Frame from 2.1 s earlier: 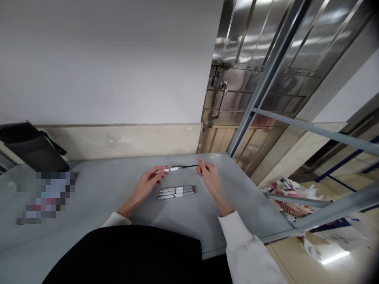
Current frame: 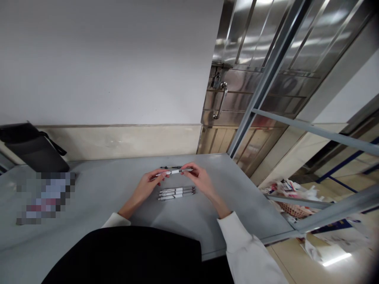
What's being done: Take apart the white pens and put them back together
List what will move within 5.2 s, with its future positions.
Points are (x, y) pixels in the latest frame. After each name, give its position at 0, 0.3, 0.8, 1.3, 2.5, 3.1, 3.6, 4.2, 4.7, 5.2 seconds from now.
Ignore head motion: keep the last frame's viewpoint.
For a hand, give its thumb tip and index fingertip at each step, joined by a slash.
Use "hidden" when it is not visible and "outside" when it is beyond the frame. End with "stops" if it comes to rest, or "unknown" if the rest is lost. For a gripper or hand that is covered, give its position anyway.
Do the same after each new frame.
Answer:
white pen: (171, 172) (172, 174) (173, 175) (172, 174) (165, 181) (191, 164) (193, 165) (194, 165) (190, 160) (169, 176)
left hand: (166, 173)/(169, 171) (167, 175)/(170, 173) (168, 176)/(170, 174) (168, 176)/(170, 174) (165, 171)/(169, 173) (160, 167)/(166, 172) (159, 167)/(166, 172) (160, 168)/(166, 173) (163, 169)/(167, 173) (166, 174)/(166, 173)
right hand: (184, 171)/(183, 170) (183, 170)/(182, 171) (185, 167)/(181, 168) (184, 171)/(181, 171) (169, 166)/(165, 165) (197, 149)/(195, 155) (204, 152)/(203, 159) (206, 151)/(204, 159) (192, 153)/(190, 151) (172, 174)/(170, 175)

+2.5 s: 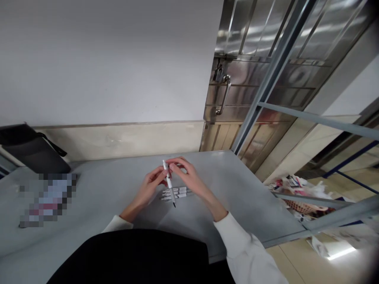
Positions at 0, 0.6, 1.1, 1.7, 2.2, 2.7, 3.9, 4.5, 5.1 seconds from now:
white pen: (169, 181) (195, 163) (197, 164) (198, 163) (194, 159) (173, 176) (180, 186) stops
right hand: (172, 166)/(168, 164) (201, 147)/(199, 154) (208, 149)/(208, 157) (211, 148)/(209, 157) (196, 151)/(194, 149) (175, 173)/(174, 175) (190, 178)/(190, 181) (191, 168)/(189, 164) (191, 164)/(187, 170)

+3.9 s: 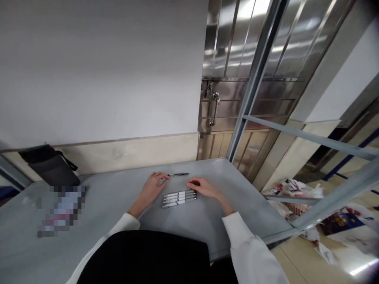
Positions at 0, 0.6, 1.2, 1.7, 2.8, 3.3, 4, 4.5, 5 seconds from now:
right hand: (187, 185)/(187, 188) (187, 176)/(185, 172) (188, 172)/(184, 177) (184, 173)/(182, 179) (182, 178)/(182, 175) (181, 177)/(180, 178) (181, 178)/(180, 178) (181, 179)/(181, 177) (181, 176)/(182, 174)

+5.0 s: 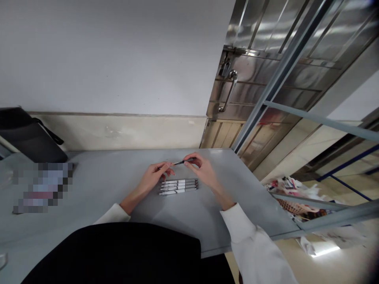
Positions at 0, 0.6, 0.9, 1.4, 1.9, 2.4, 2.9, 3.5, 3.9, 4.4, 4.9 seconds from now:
black pen: (176, 164) (174, 164) (168, 165) (165, 165) (164, 165) (163, 167) stops
thin pen refill: hidden hidden (180, 160) (180, 161) (183, 160) (185, 150) (185, 151) (185, 151) (187, 152) (191, 148) (189, 148)
right hand: (184, 163)/(185, 161) (186, 159)/(186, 157) (195, 152)/(194, 152) (203, 150)/(199, 152) (194, 153)/(192, 164) (198, 151)/(196, 153) (197, 152)/(196, 152) (198, 151)/(196, 155) (203, 148)/(200, 161) (205, 147)/(201, 157) (199, 150)/(199, 151)

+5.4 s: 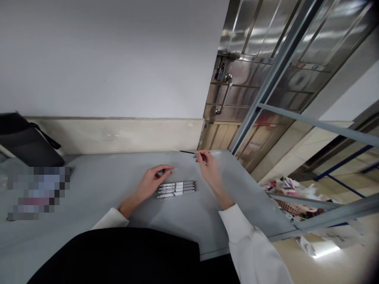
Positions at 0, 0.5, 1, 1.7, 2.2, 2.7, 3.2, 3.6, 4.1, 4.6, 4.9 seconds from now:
black pen: (162, 172) (162, 172) (158, 164) (158, 164) (158, 164) (158, 165) (161, 168) (160, 167) (160, 167) (164, 168) (170, 168)
thin pen refill: (186, 151) (191, 151) (186, 152) (182, 156) (181, 156) (182, 158) (176, 164) (176, 163) (176, 162) (176, 164) hidden
left hand: (171, 171)/(175, 169) (170, 171)/(174, 169) (164, 163)/(166, 161) (163, 162)/(165, 162) (163, 163)/(165, 162) (164, 163)/(166, 162) (169, 168)/(172, 166) (167, 166)/(170, 164) (167, 166)/(170, 164) (169, 167)/(172, 166) (170, 168)/(172, 166)
right hand: (197, 152)/(196, 156) (204, 149)/(201, 161) (197, 152)/(196, 155) (193, 155)/(193, 155) (193, 156)/(193, 156) (193, 156)/(193, 156) (185, 161)/(185, 163) (194, 154)/(188, 161) (197, 152)/(194, 156) (187, 158)/(185, 161) (183, 161)/(182, 163)

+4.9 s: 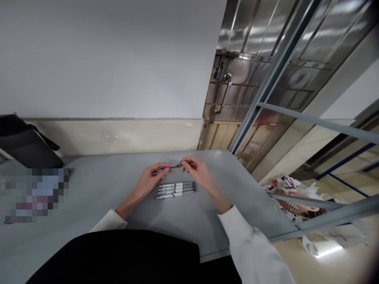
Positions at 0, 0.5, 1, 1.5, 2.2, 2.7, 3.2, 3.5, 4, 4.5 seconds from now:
black pen: (169, 168) (171, 168) (173, 169) (172, 170) (172, 169) (173, 171) (166, 174) (171, 173) (199, 160) (203, 161)
left hand: (169, 169)/(172, 167) (170, 170)/(172, 167) (171, 171)/(173, 168) (172, 172)/(174, 169) (171, 172)/(173, 169) (173, 174)/(175, 170) (167, 164)/(169, 172) (175, 174)/(171, 182) (170, 169)/(170, 180) (169, 169)/(169, 180)
right hand: (183, 162)/(181, 164) (184, 164)/(180, 163) (184, 163)/(182, 165) (184, 163)/(181, 165) (184, 163)/(181, 165) (185, 163)/(181, 168) (176, 170)/(173, 168) (175, 168)/(172, 169) (214, 147)/(207, 152) (217, 145)/(214, 155)

